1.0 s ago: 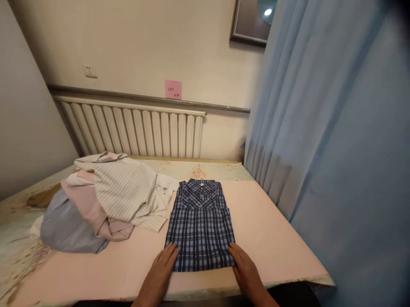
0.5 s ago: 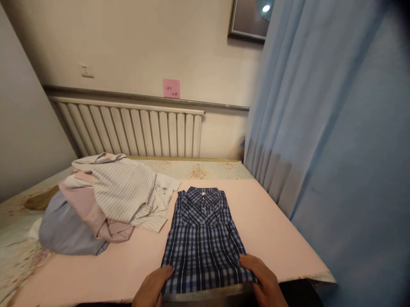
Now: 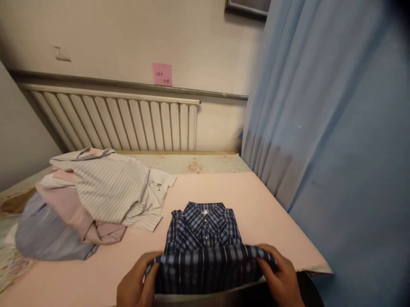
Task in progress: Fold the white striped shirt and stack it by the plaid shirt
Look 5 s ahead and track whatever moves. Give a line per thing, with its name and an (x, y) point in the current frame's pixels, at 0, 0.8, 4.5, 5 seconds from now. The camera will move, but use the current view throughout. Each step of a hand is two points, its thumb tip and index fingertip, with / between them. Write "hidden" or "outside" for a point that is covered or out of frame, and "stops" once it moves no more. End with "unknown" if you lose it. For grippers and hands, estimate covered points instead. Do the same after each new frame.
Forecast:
dark blue plaid shirt: (206, 249) (206, 231) (240, 190) (241, 190)
left hand: (159, 250)/(162, 244) (190, 211)/(190, 202) unknown
right hand: (257, 255)/(253, 250) (223, 207)/(223, 197) (266, 190)/(267, 191) (269, 190)/(268, 189)

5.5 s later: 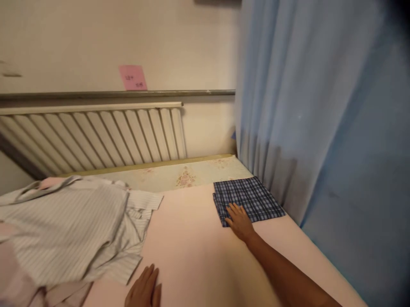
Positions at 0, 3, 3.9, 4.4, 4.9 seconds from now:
white striped shirt: (80, 229) (86, 233) (149, 281) (156, 280) (151, 283)
right hand: (226, 218)/(226, 208) (198, 275)/(190, 265) (198, 277)/(190, 265) (199, 277)/(194, 263) outside

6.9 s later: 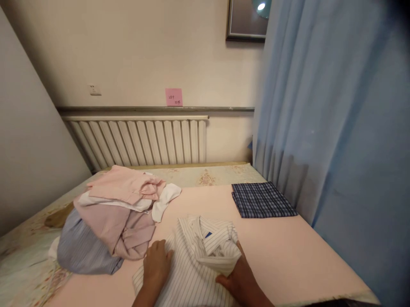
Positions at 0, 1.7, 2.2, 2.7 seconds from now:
white striped shirt: (195, 264) (209, 223) (211, 229) (211, 223)
left hand: (169, 251)/(168, 247) (201, 247)/(205, 240) (181, 239)/(176, 236) (181, 211)/(182, 210)

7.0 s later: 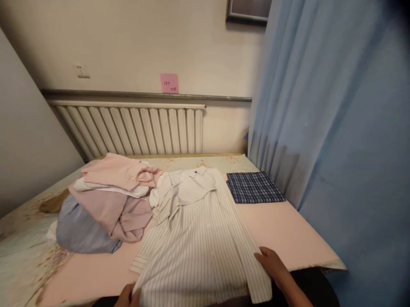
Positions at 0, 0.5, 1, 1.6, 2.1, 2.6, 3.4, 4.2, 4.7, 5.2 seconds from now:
white striped shirt: (197, 235) (199, 235) (194, 231) (192, 211) (183, 212) (186, 212) (179, 217) (171, 222) (186, 217) (184, 213)
right hand: (256, 252)/(254, 257) (264, 270)/(270, 271) (245, 237)/(243, 227) (219, 235)/(215, 223) (218, 231)/(217, 222) (161, 224)/(156, 216) (180, 188)/(179, 187) (167, 196)/(164, 191) (198, 192)/(195, 190) (171, 185)/(175, 182)

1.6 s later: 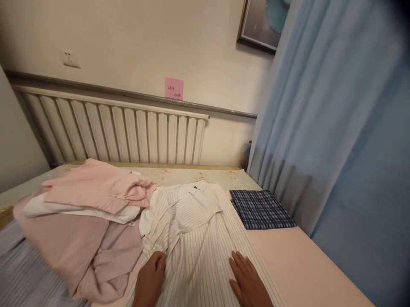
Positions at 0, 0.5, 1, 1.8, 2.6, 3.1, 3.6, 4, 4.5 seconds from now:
white striped shirt: (199, 243) (187, 245) (191, 244) (182, 252) (177, 268) (192, 253) (187, 246) (174, 246) (175, 247)
left hand: (164, 256)/(166, 265) (142, 256)/(145, 260) (141, 264)/(141, 270) (142, 270)/(147, 267) (141, 252)/(140, 255) (164, 275)/(162, 276) (166, 276)/(163, 278) (141, 263)/(143, 264) (135, 262)/(140, 260)
right hand: (234, 279)/(228, 260) (232, 272)/(229, 257) (156, 265)/(150, 253) (183, 210)/(180, 208) (171, 224)/(166, 216) (206, 216)/(201, 213) (168, 204)/(173, 200) (164, 179)/(164, 181) (173, 191)/(174, 187)

